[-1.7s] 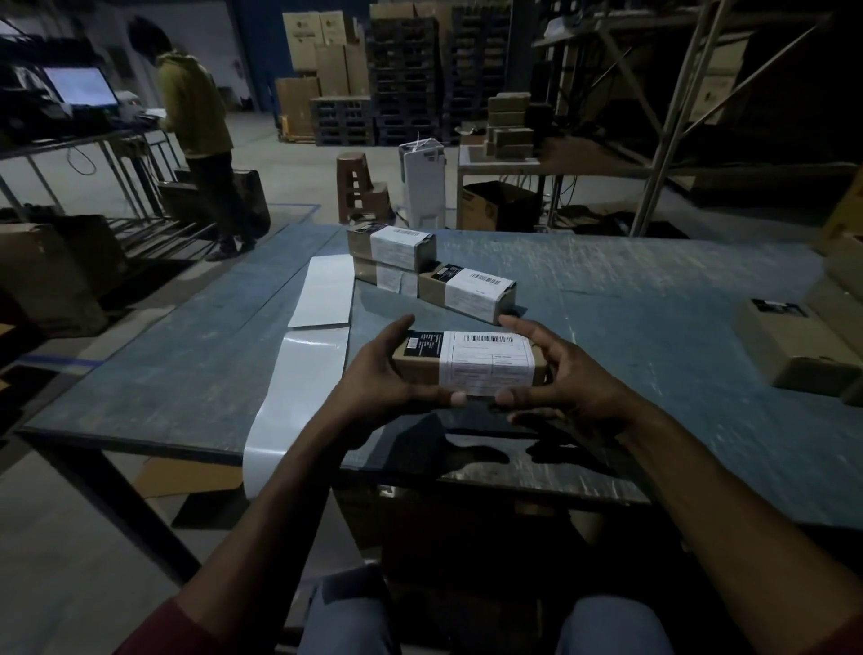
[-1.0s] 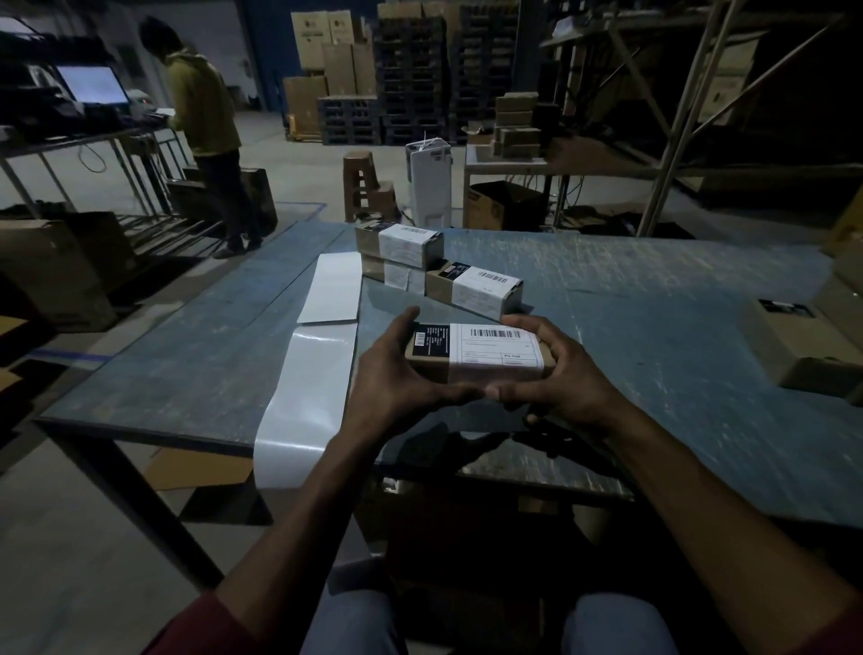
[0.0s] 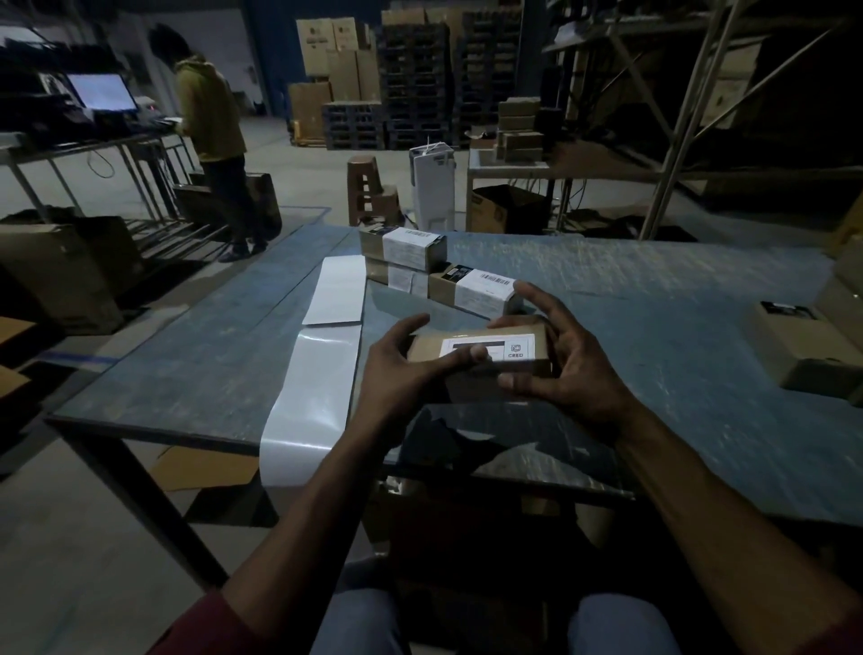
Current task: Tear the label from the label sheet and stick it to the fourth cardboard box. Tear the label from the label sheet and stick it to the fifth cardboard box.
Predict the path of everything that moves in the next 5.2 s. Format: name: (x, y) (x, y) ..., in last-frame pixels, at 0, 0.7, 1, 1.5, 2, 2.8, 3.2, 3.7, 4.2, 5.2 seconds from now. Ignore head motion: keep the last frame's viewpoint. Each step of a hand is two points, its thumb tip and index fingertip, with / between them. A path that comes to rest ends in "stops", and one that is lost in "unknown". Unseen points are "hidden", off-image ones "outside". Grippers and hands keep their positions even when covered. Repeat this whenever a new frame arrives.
small cardboard box with white label: (479, 359) (482, 366) (475, 358) (486, 260) (471, 265) stops
small cardboard box with black sticker: (805, 348) (805, 348) (805, 348) (805, 348) (805, 348) (805, 348) (796, 342) (735, 354) (515, 359) hidden
left hand: (477, 348)/(430, 308) (453, 324)/(433, 303) (443, 316)/(442, 309) (421, 272)/(406, 279) (439, 338)/(428, 325) (550, 355)/(536, 337) (607, 379)/(581, 386) (601, 378)/(583, 369) (443, 342)/(443, 334) (332, 323)/(328, 311)
right hand: (499, 380)/(516, 290) (524, 337)/(515, 300) (495, 413)/(486, 316) (505, 298)/(523, 237) (477, 288)/(501, 255) (631, 328)/(664, 293) (765, 374)/(813, 363) (720, 377)/(743, 368) (554, 392)/(543, 366) (370, 321)/(350, 286)

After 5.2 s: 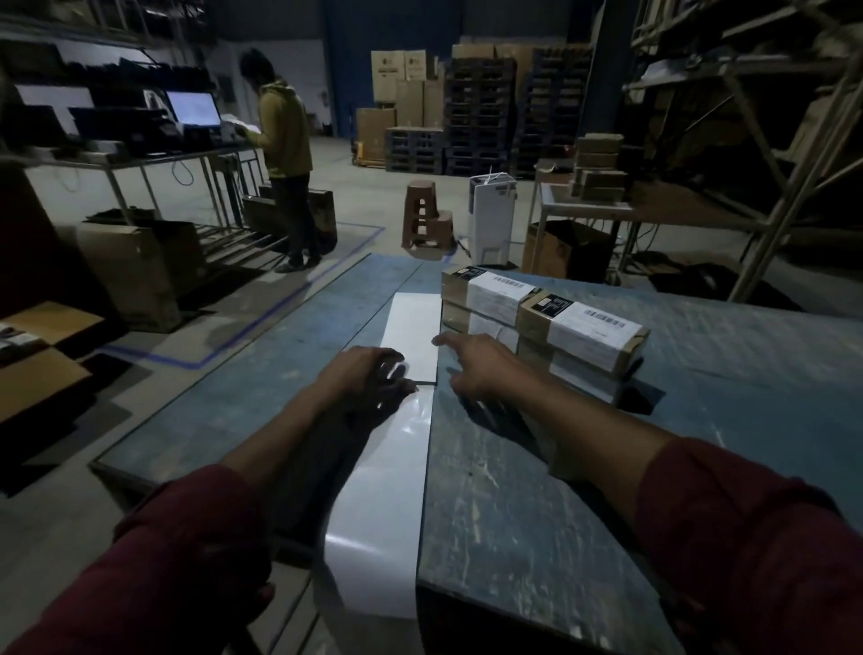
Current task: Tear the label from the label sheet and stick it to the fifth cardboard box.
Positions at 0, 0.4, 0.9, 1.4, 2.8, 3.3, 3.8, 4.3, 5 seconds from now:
long white label sheet strip: (394, 446) (365, 426) (372, 373) (355, 411) (363, 445) (368, 448) (362, 468) (361, 477) (361, 484)
white barcode shipping label: hidden hidden (375, 405) (321, 490) (366, 452) (372, 436) (372, 438) (375, 440) (367, 448)
left hand: (410, 381)/(404, 364) (357, 303)/(353, 287) (374, 300)/(365, 298) (382, 265)/(376, 284) (361, 429)/(319, 414) (338, 476)/(355, 398) (350, 447)/(342, 382) (357, 448)/(345, 384) (351, 457)/(321, 370)
right hand: (454, 383)/(433, 338) (405, 334)/(396, 302) (395, 245)/(408, 229) (402, 319)/(419, 291) (381, 436)/(393, 402) (380, 406)/(382, 403) (348, 450)/(353, 423) (348, 440)/(354, 414) (341, 448)/(342, 398)

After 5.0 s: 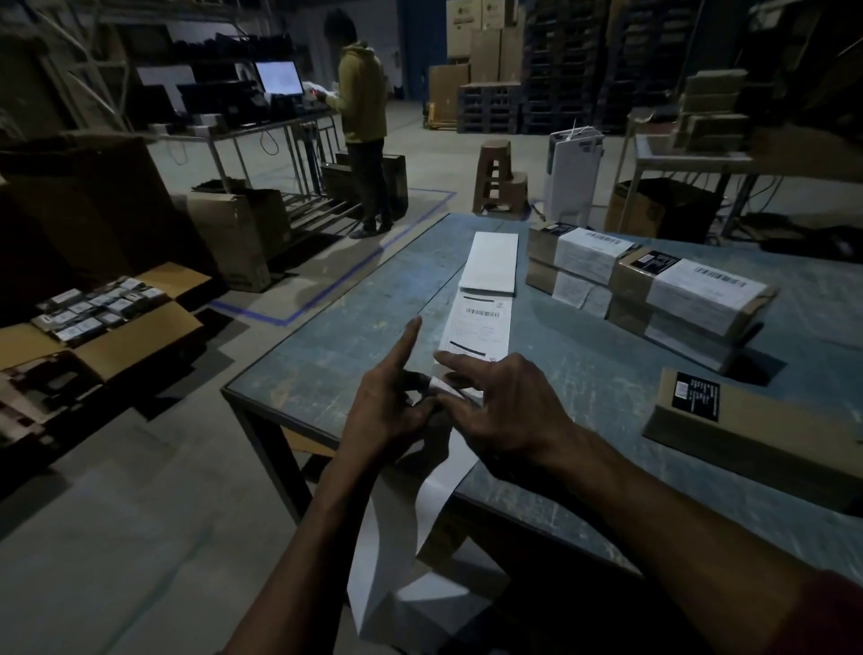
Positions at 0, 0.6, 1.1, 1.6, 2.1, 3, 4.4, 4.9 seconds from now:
long white label sheet strip: (452, 425) (450, 432) (453, 443) (454, 451) (454, 456) (459, 384) (480, 385) (480, 385)
white barcode shipping label: (458, 393) (460, 394) (461, 402) (470, 415) (473, 416) (502, 298) (537, 294) (587, 330)
left hand: (442, 401)/(416, 316) (444, 404)/(412, 313) (446, 407)/(413, 314) (445, 410)/(410, 323) (451, 419)/(415, 329) (438, 403)/(423, 322) (469, 284)/(499, 336) (550, 338)/(554, 337)
right hand: (436, 390)/(436, 344) (440, 391)/(437, 356) (440, 396)/(425, 342) (444, 398)/(441, 332) (456, 390)/(463, 342) (525, 243)/(552, 207) (526, 278)/(537, 232) (624, 402)/(634, 357)

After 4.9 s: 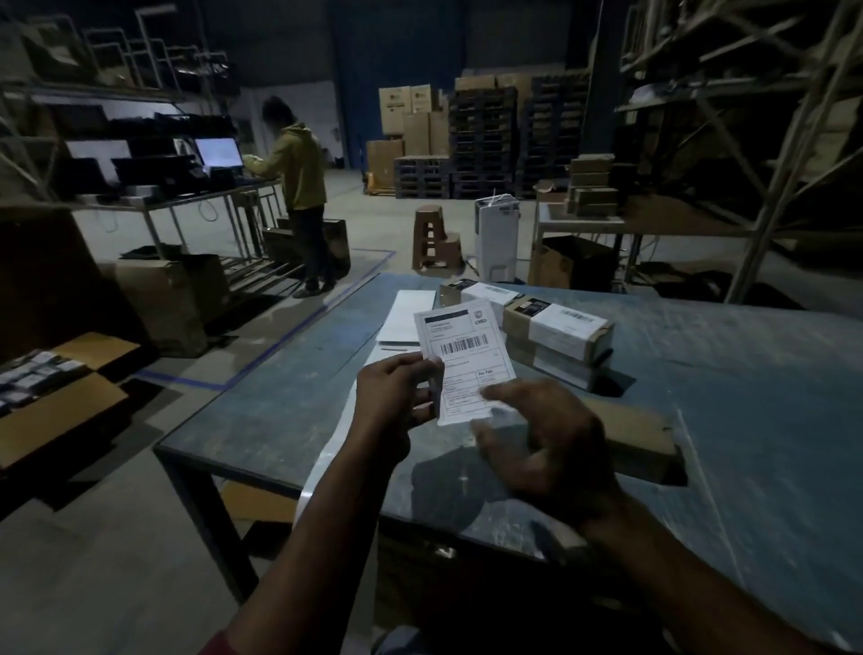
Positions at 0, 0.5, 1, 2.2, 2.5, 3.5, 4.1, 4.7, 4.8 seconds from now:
small cardboard box with black sticker: (620, 435) (620, 435) (614, 437) (609, 452) (608, 450) (605, 450) stops
white barcode shipping label: (465, 361) (621, 385) (651, 420) (627, 442) (625, 425) (623, 439) (620, 443) (621, 439) (621, 435)
left hand: (438, 369)/(442, 368) (585, 373)/(589, 374) (568, 445)/(569, 382) (569, 465)/(565, 371) (573, 470)/(562, 369) (569, 464)/(571, 387) (566, 465)/(580, 412) (571, 454)/(581, 413) (573, 455)/(582, 413)
right hand: (472, 405)/(480, 374) (661, 378)/(679, 359) (690, 416)/(705, 398) (659, 432)/(677, 415) (661, 415)/(680, 397) (656, 432)/(673, 412) (651, 433)/(676, 410) (654, 436)/(677, 420) (657, 437)/(677, 427)

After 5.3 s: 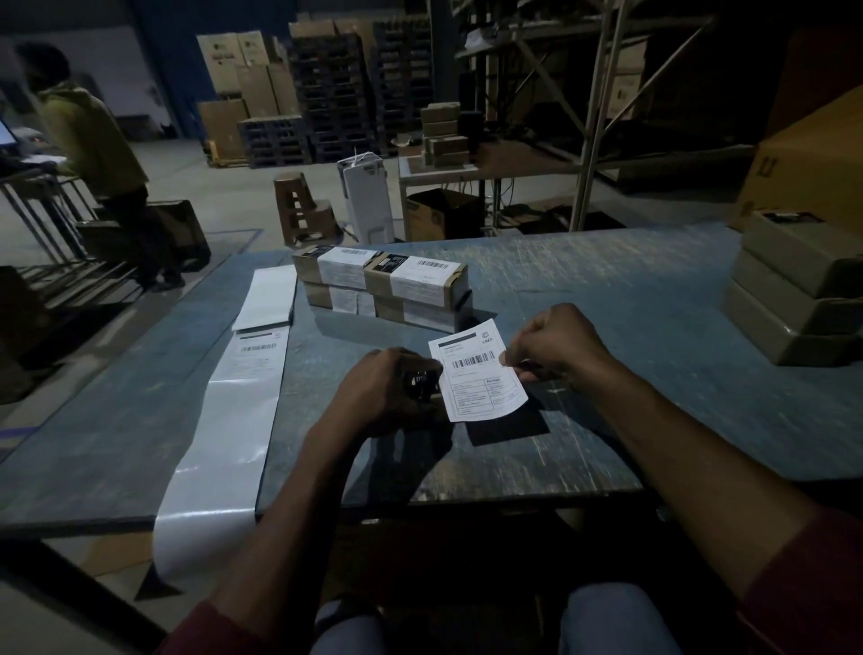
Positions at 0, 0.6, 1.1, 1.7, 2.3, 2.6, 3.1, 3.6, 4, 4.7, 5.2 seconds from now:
small cardboard box with black sticker: (465, 390) (466, 388) (463, 379) (469, 346) (457, 348) (450, 348) (444, 355) (453, 368) (449, 373) (434, 358) (434, 360)
white barcode shipping label: (477, 371) (479, 370) (473, 373) (482, 347) (477, 355) (466, 355) (461, 366) (467, 381) (464, 389) (456, 373) (456, 368)
left hand: (447, 405)/(442, 368) (444, 377)/(445, 354) (431, 394)/(431, 337) (461, 325)/(415, 289) (473, 337)/(404, 280) (464, 331)/(392, 287) (451, 343)/(381, 281) (434, 344)/(387, 308) (440, 334)/(393, 315) (444, 370)/(403, 350) (439, 347)/(382, 319)
right hand: (507, 363)/(518, 357) (504, 366)/(518, 359) (501, 339)/(518, 351) (499, 339)/(497, 305) (487, 329)/(496, 317) (473, 342)/(484, 317) (469, 356)/(477, 315) (469, 333)/(478, 304) (463, 321)/(466, 324) (459, 363)/(461, 337) (460, 347)/(462, 310)

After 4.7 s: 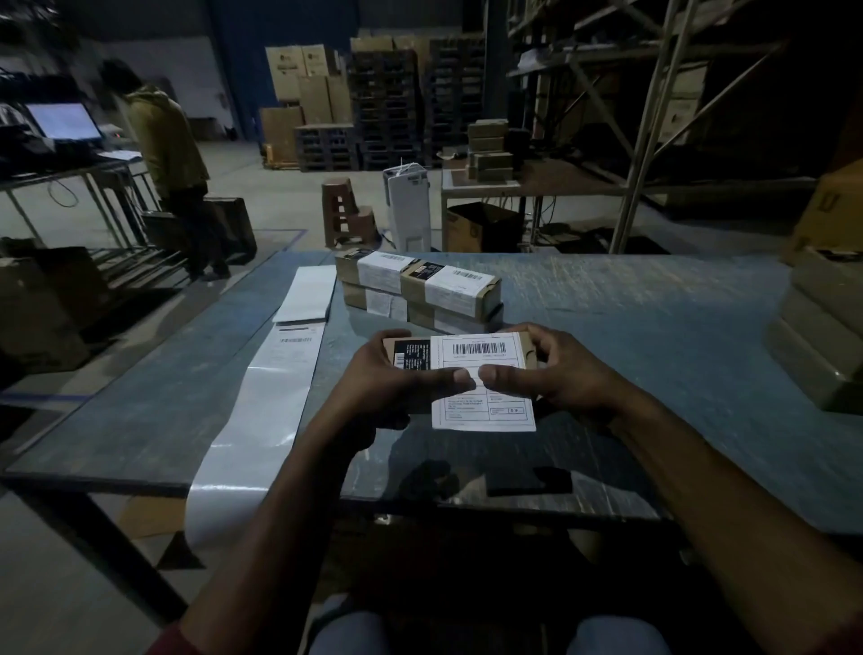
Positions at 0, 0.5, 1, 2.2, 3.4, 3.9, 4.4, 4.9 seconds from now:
small cardboard box with black sticker: (461, 365) (462, 367) (470, 372) (472, 360) (473, 387) (439, 376) (437, 245) (442, 263)
white barcode shipping label: (481, 381) (482, 377) (487, 382) (491, 360) (494, 390) (457, 376) (448, 246) (450, 263)
left hand: (470, 376)/(432, 354) (467, 354)/(415, 322) (475, 363)/(411, 329) (466, 385)/(412, 314) (463, 392)/(436, 359) (428, 360)/(404, 343) (377, 314)/(375, 323) (391, 331)/(376, 332)
right hand: (486, 371)/(489, 347) (488, 356)/(493, 320) (494, 367)/(492, 338) (496, 397)/(500, 326) (514, 454)/(499, 327) (501, 420)/(492, 340) (471, 268)/(492, 231) (462, 275)/(490, 249)

